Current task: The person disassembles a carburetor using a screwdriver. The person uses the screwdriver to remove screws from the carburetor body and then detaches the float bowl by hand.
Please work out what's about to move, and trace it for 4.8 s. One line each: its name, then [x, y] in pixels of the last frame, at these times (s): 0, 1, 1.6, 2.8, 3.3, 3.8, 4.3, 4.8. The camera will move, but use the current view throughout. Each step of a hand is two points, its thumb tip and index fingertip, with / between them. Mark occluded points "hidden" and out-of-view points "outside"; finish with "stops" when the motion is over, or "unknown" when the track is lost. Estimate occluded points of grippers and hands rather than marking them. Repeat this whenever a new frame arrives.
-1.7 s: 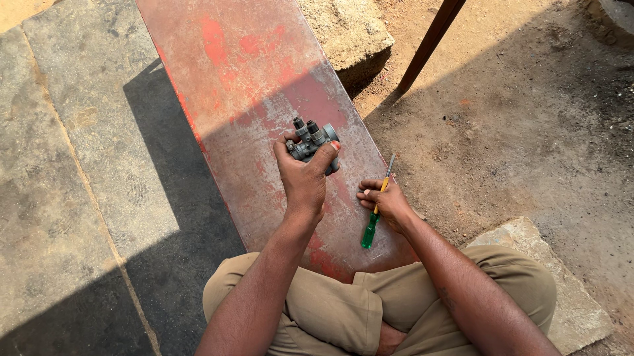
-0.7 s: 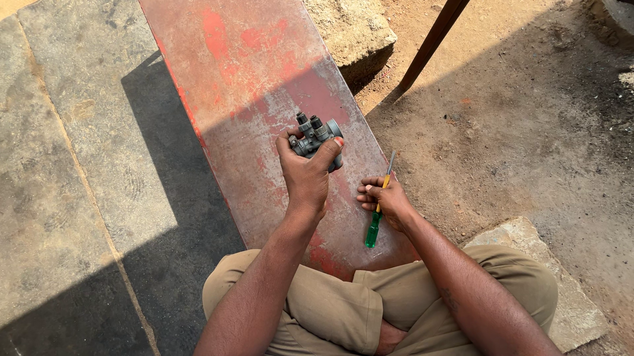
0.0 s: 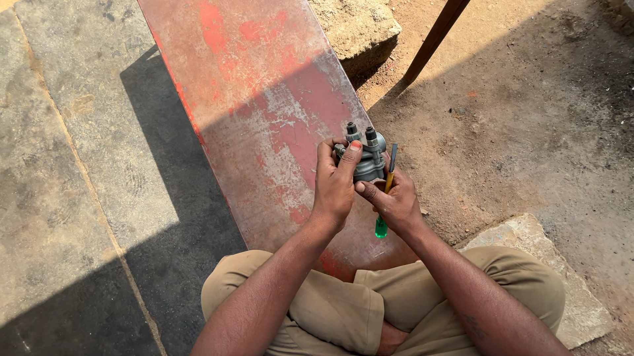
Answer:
grey metal carburetor body: [364, 154] [380, 166] [389, 155] [371, 158] [365, 158] [368, 162] stops
green-handled screwdriver: [386, 192] [393, 200] [396, 205] [421, 183] stops
grey metal float bowl: [369, 173] [381, 190] [393, 180] [374, 183] [368, 182] [370, 186] stops
left hand: [353, 145]/[350, 144] [356, 144]/[371, 145] [368, 164]/[386, 146] [359, 148]/[366, 145] [354, 151]/[358, 144] [362, 155]/[363, 149] [364, 158]/[363, 153] [359, 157]/[362, 151]
right hand: [356, 186]/[365, 166] [401, 182]/[380, 191] [424, 165]/[376, 180] [393, 170]/[393, 165] [395, 171]/[387, 164] [390, 172]/[392, 173] [390, 175]/[390, 175] [396, 169]/[391, 174]

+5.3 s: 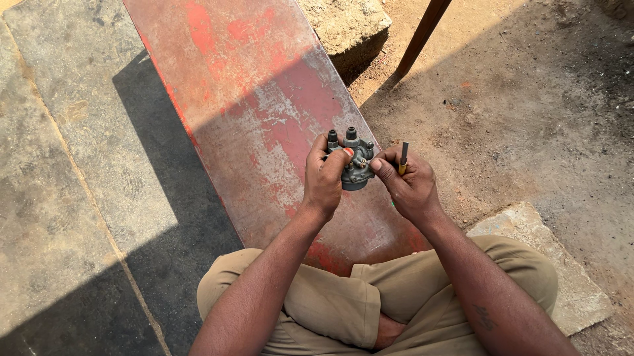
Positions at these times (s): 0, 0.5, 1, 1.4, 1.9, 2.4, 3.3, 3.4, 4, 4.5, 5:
grey metal carburetor body: [354, 157] [351, 154] [349, 156] [350, 154] [337, 151] [326, 149] [327, 147] [331, 146] [340, 144] [320, 135] [325, 134]
green-handled screwdriver: [401, 172] [399, 171] [395, 172] [396, 170] [400, 164] [392, 179] [388, 171] [377, 173] [380, 174] [397, 189] [396, 194]
grey metal float bowl: [355, 182] [354, 178] [352, 179] [355, 177] [345, 172] [334, 170] [337, 164] [341, 162] [359, 161] [333, 150] [338, 151]
small metal screw: [373, 163] [370, 163] [370, 160] [366, 170] [362, 183] stops
left hand: [344, 150]/[348, 144] [342, 149]/[346, 141] [341, 149]/[344, 141] [343, 147]/[341, 143] [332, 145]/[332, 142] [311, 143]/[315, 139] [313, 139]/[320, 136] [315, 138]/[320, 136] [353, 143]/[336, 132] [320, 129]/[321, 129] [329, 130]/[325, 128]
right hand: [374, 164]/[375, 169] [375, 161]/[377, 160] [372, 160]/[371, 162] [375, 158]/[371, 160] [386, 143]/[381, 149] [371, 166]/[372, 168] [361, 164]/[366, 146] [348, 177]/[362, 148] [348, 180]/[364, 149] [382, 167]/[369, 155] [376, 170]/[361, 169]

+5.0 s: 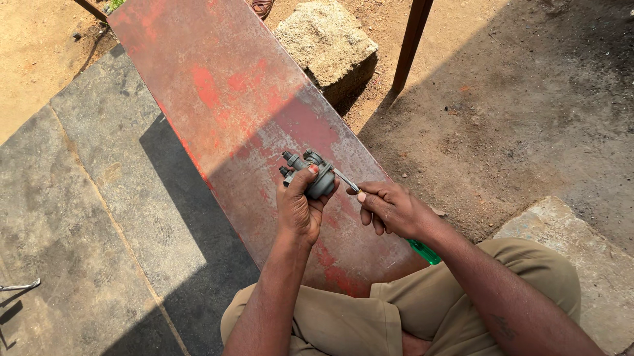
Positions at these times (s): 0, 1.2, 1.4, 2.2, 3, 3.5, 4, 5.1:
grey metal carburetor body: [309, 171] [325, 178] [337, 179] [337, 173] [338, 176] [337, 179] [332, 179] [329, 183]
green-handled screwdriver: [384, 215] [395, 214] [397, 211] [413, 185] [406, 197] [403, 205] [398, 208] [393, 210]
grey metal float bowl: [323, 184] [342, 197] [353, 197] [355, 192] [355, 195] [354, 198] [350, 198] [347, 202]
small metal screw: hidden [360, 183] [371, 182] hidden [383, 166] [380, 173] [372, 177] [365, 185]
left hand: [310, 168]/[310, 165] [340, 183]/[320, 171] [351, 185]/[329, 170] [353, 184]/[335, 168] [354, 188]/[335, 170] [355, 187]/[332, 173] [350, 186]/[327, 171] [349, 189]/[329, 174]
right hand: [361, 196]/[349, 196] [369, 189]/[366, 187] [375, 186]/[370, 186] [390, 162]/[389, 165] [388, 170]/[388, 173] [384, 177]/[381, 177] [377, 182]/[372, 183] [370, 186]/[369, 188]

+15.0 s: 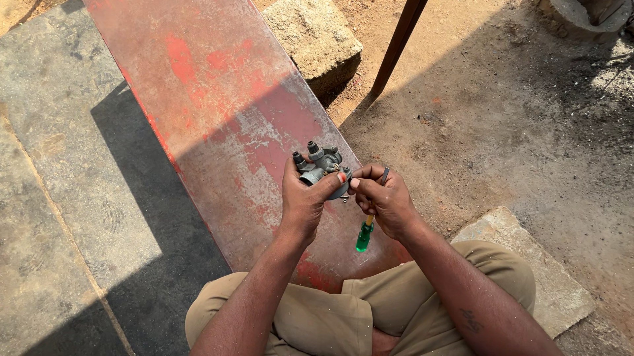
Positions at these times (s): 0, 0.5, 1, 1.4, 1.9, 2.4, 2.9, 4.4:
grey metal carburetor body: [322, 166] [321, 166] [320, 166] [320, 167] [319, 167] [311, 165] [308, 164] [301, 159]
green-handled screwdriver: [371, 214] [374, 215] [372, 215] [373, 215] [374, 213] [385, 203] [368, 225] [354, 244]
left hand: [341, 175]/[319, 159] [340, 175]/[319, 159] [340, 175]/[319, 159] [340, 175]/[318, 159] [338, 175]/[317, 159] [331, 171]/[309, 156] [326, 170]/[305, 157] [313, 163]/[301, 152]
right hand: [354, 182]/[353, 180] [352, 183]/[353, 183] [354, 181]/[353, 183] [354, 184]/[354, 184] [351, 187]/[353, 187] [351, 190]/[355, 187] [338, 209]/[338, 207] [326, 210]/[336, 176]

